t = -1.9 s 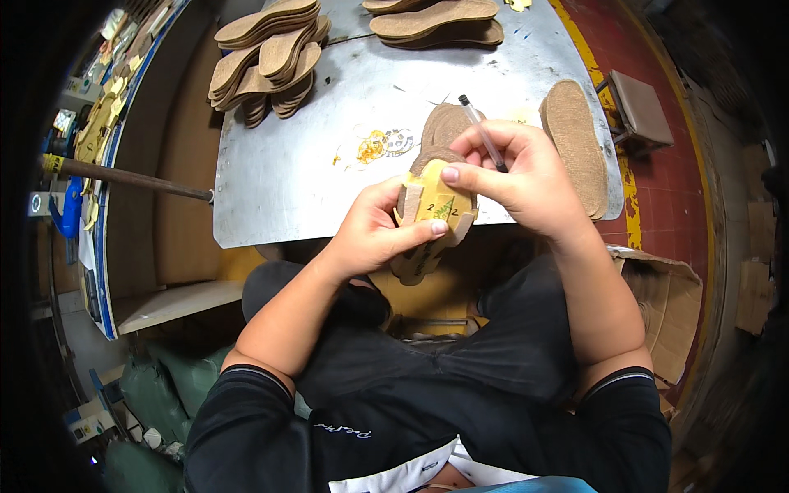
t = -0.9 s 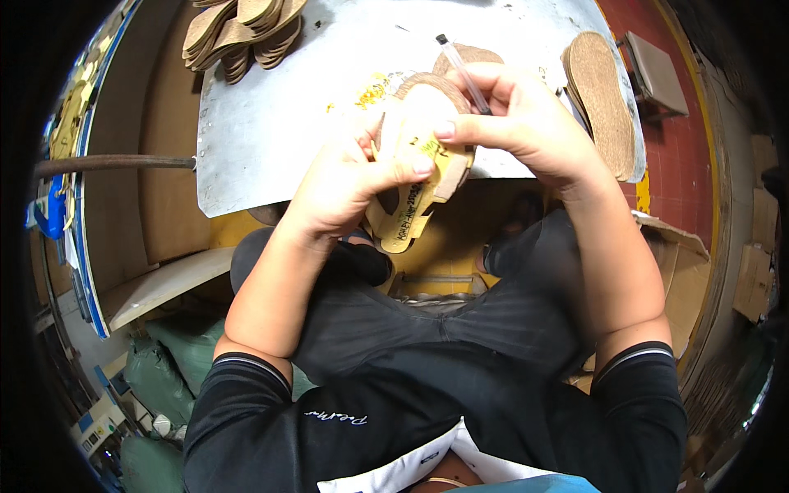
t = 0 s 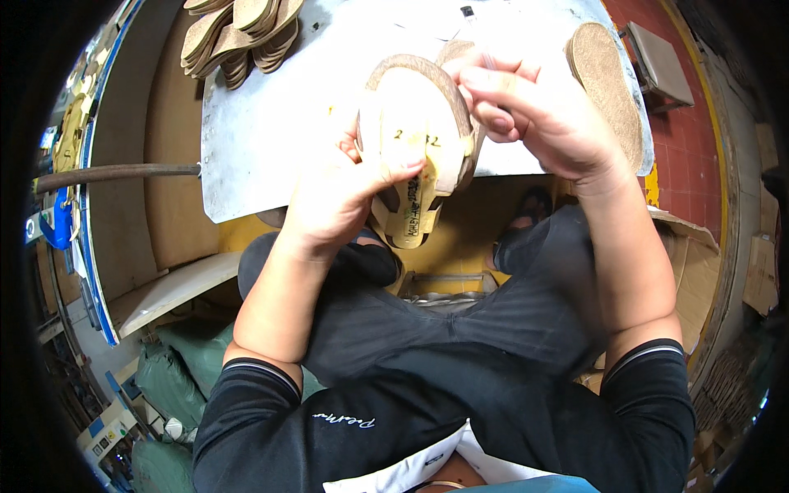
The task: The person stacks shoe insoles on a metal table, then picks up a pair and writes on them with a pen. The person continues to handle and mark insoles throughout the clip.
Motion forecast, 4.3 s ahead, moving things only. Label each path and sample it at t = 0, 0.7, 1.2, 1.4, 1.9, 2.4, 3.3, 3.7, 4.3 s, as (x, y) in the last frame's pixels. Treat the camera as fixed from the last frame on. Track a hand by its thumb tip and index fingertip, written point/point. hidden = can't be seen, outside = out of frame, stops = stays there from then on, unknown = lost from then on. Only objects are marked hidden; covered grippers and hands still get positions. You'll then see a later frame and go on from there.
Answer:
cork insole with yellow template: (414, 148) (414, 150) (436, 155) (425, 143) (392, 148) (388, 151) (397, 151) stops
clear pen with black grip: (475, 49) (536, 34) (506, 77) (515, 69) (487, 165) (489, 172) (489, 182) (490, 183) (547, 141)
left hand: (414, 160)/(411, 107) (419, 154)/(410, 106) (444, 178)/(450, 147) (427, 168)/(436, 142) (373, 167)/(403, 131) (379, 167)/(415, 111) (406, 180)/(413, 156) (411, 182)/(410, 175) (407, 177)/(417, 149)
right hand: (463, 78)/(452, 97) (478, 52)/(467, 55) (448, 132)/(456, 109) (472, 81)/(468, 75) (434, 156)/(423, 117) (442, 152)/(426, 132) (439, 162)/(423, 144) (446, 168)/(424, 142) (485, 127)/(494, 103)

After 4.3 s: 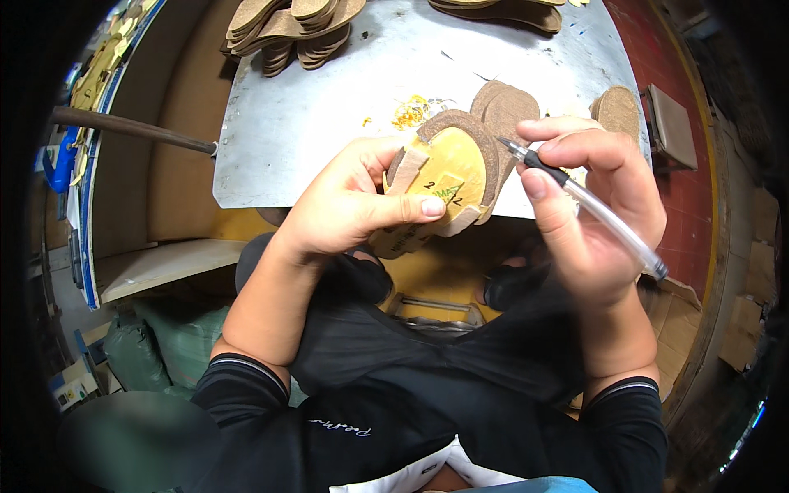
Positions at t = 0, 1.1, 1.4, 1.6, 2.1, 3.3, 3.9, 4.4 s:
cork insole with yellow template: (438, 182) (431, 173) (429, 177) (429, 179) (428, 180) (456, 213) (446, 206) (424, 193)
clear pen with black grip: (579, 200) (564, 211) (585, 196) (589, 191) (591, 182) (545, 151) (531, 141) (552, 98)
left hand: (446, 207)/(454, 181) (434, 189)/(441, 143) (425, 189)/(438, 145) (426, 193)/(440, 153) (414, 178)/(437, 145) (470, 199)/(475, 168) (468, 219)/(474, 167) (411, 140)/(426, 116)
right hand: (529, 177)/(543, 159) (519, 193)/(529, 191) (528, 190)/(539, 186) (533, 189)/(544, 186) (535, 177)/(546, 175) (486, 154)/(476, 132) (466, 152)/(465, 135) (509, 116)/(487, 107)

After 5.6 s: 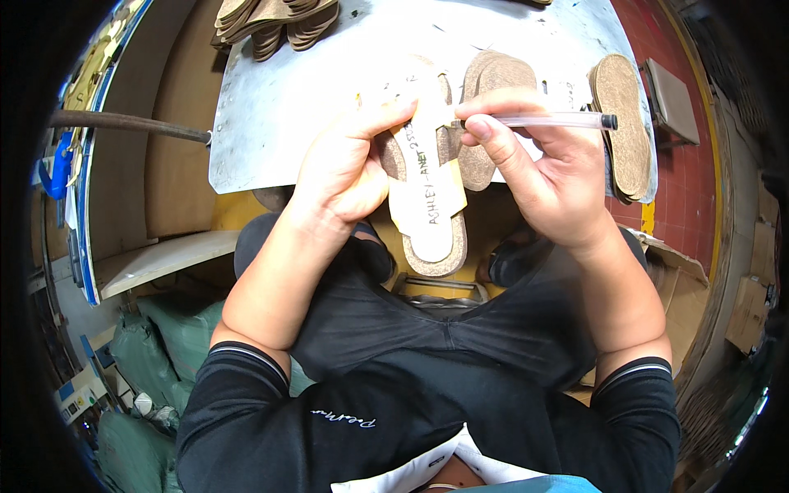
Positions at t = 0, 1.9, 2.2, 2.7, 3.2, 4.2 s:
cork insole with yellow template: (424, 166) (450, 157) (456, 146) (442, 134) (427, 129) (424, 132)
clear pen with black grip: (533, 121) (568, 110) (550, 105) (548, 94) (478, 174) (469, 192)
left hand: (401, 100)/(414, 83) (445, 182)/(447, 156) (437, 169)/(443, 138) (417, 159)/(419, 138) (397, 150)/(401, 144) (403, 151)/(401, 144)
right hand: (473, 130)/(466, 120) (508, 123)/(514, 94) (498, 117)/(502, 87) (509, 84)/(513, 52) (440, 159)/(433, 137) (430, 167)/(423, 158)

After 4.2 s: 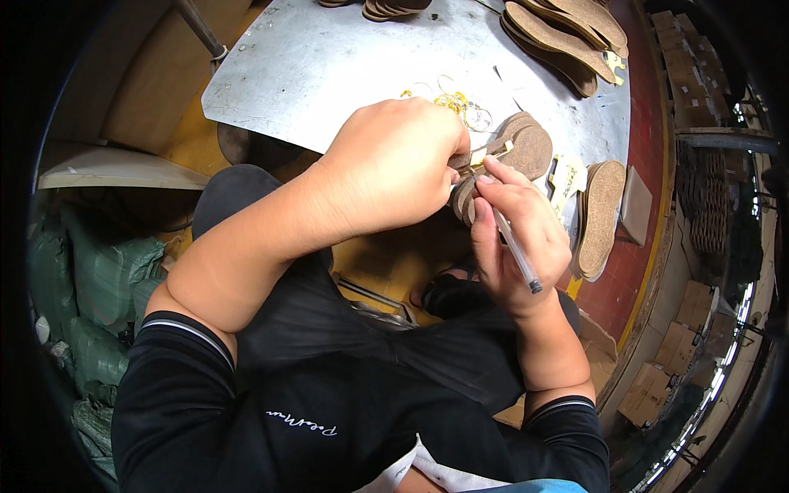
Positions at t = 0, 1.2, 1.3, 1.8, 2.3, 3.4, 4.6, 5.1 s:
cork insole with yellow template: (473, 163) (430, 194) (434, 193) (503, 175) (542, 159) (534, 151) (538, 153) (529, 150)
clear pen with black grip: (508, 234) (504, 242) (566, 251) (607, 192) (637, 205) (629, 202) (632, 199) (625, 196)
left hand: (447, 169)/(445, 162) (456, 187)/(458, 181) (459, 192)/(461, 186) (461, 170)/(461, 135) (510, 144)/(514, 115) (492, 117)/(507, 107) (502, 130)/(515, 113) (472, 100)/(503, 114)
right hand: (479, 199)/(483, 189) (481, 202)/(481, 178) (536, 194)/(538, 163) (561, 192)/(571, 162) (600, 196)/(609, 157) (597, 181)/(602, 150) (602, 185)/(606, 150) (595, 174)/(598, 151)

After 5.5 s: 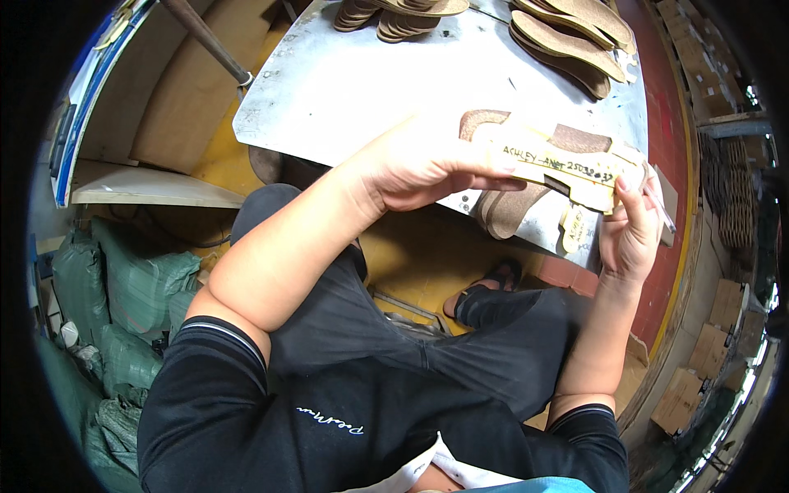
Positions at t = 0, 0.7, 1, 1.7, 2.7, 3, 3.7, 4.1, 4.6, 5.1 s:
cork insole with yellow template: (555, 160) (559, 162) (544, 155) (546, 156) (554, 157) (553, 153) (539, 144) (539, 139) stops
clear pen with black grip: (657, 207) (665, 213) (650, 200) (586, 212) (583, 222) (569, 226) (575, 222) (552, 208) (548, 213) (547, 222)
left hand: (510, 164)/(532, 128) (515, 144)/(531, 126) (495, 131)/(512, 122) (510, 154)/(521, 141) (508, 166)/(519, 147) (512, 158)/(521, 136) (505, 152)/(514, 131) (507, 167)/(526, 148) (503, 167)/(523, 131) (501, 167)/(524, 129)
right hand: (620, 183)/(629, 154) (626, 186)/(639, 154) (618, 176)/(622, 150) (565, 196)/(582, 179) (571, 198)/(584, 194) (557, 200)/(571, 199) (560, 196)/(576, 192) (537, 185)/(553, 177) (532, 183)/(549, 179) (528, 188)/(542, 190)

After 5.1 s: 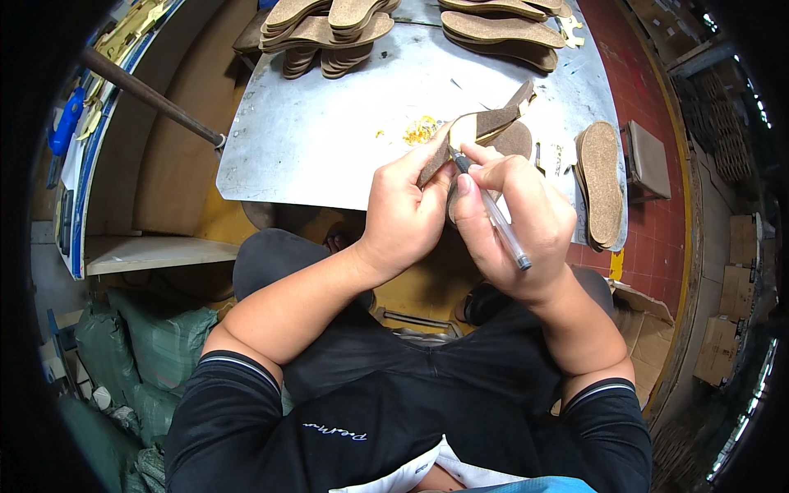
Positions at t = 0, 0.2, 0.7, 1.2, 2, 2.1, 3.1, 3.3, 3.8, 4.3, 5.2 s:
cork insole with yellow template: (471, 129) (469, 131) (465, 135) (467, 138) (473, 133) (471, 134) (467, 135) (467, 134) (454, 141) stops
clear pen with black grip: (489, 207) (485, 210) (477, 207) (480, 200) (524, 204) (528, 200) (530, 203) (534, 208) (499, 214) (479, 209) (483, 212)
left hand: (446, 168)/(459, 126) (446, 163)/(462, 138) (445, 162)/(459, 147) (444, 159)/(455, 143) (423, 133)/(449, 122) (424, 134)/(445, 121) (409, 131)/(435, 119) (409, 130)/(435, 120) (412, 133)/(430, 128) (427, 142)/(441, 133) (425, 139)/(439, 128)
right hand: (462, 180)/(476, 179) (459, 184)/(473, 183) (451, 184)/(463, 184) (457, 181)/(467, 175) (497, 182)/(511, 180) (499, 183)/(513, 181) (503, 192)/(514, 191) (506, 196)/(519, 193) (472, 197)/(483, 189) (452, 192)/(463, 186) (452, 193)/(464, 195)

